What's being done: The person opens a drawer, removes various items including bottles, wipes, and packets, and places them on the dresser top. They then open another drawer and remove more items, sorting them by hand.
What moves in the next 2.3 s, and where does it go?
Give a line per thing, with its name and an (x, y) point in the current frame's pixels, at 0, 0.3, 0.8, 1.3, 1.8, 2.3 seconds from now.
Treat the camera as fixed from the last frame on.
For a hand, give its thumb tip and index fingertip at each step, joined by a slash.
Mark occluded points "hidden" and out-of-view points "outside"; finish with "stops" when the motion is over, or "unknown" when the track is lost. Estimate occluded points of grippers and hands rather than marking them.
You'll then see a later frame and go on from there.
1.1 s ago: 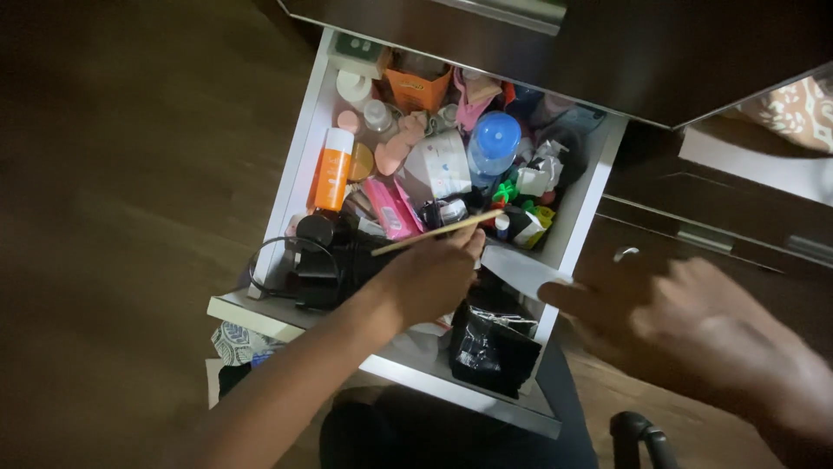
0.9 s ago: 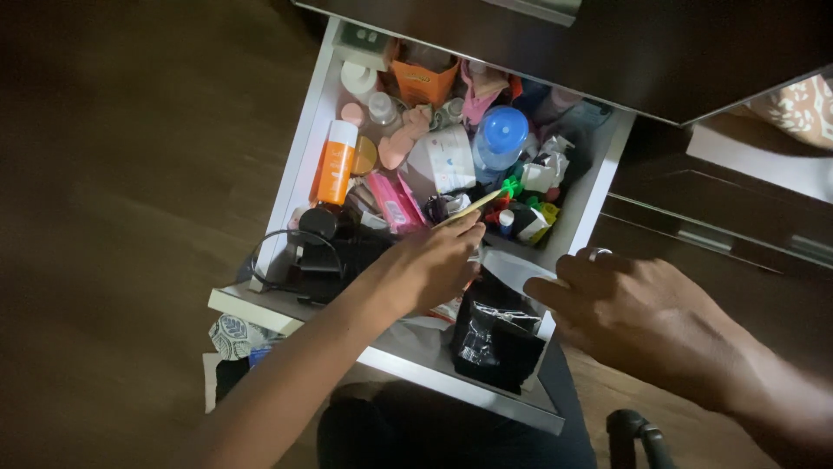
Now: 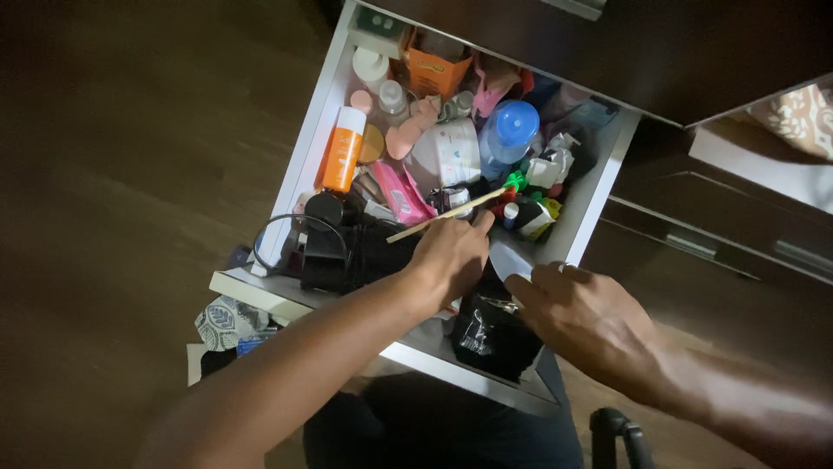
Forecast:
thin wooden stick: (446, 215) (450, 211) (432, 223) (478, 216) (483, 215) (546, 212)
left hand: (470, 247)/(465, 242) (483, 232)/(475, 226) (470, 259)/(458, 248) (448, 267)/(454, 262) (453, 243)/(454, 246) (493, 250)/(500, 239)
right hand: (530, 297)/(521, 285) (544, 292)/(527, 266) (519, 278)/(513, 271) (515, 261)/(521, 233) (611, 179)/(610, 145) (527, 239)/(520, 226)

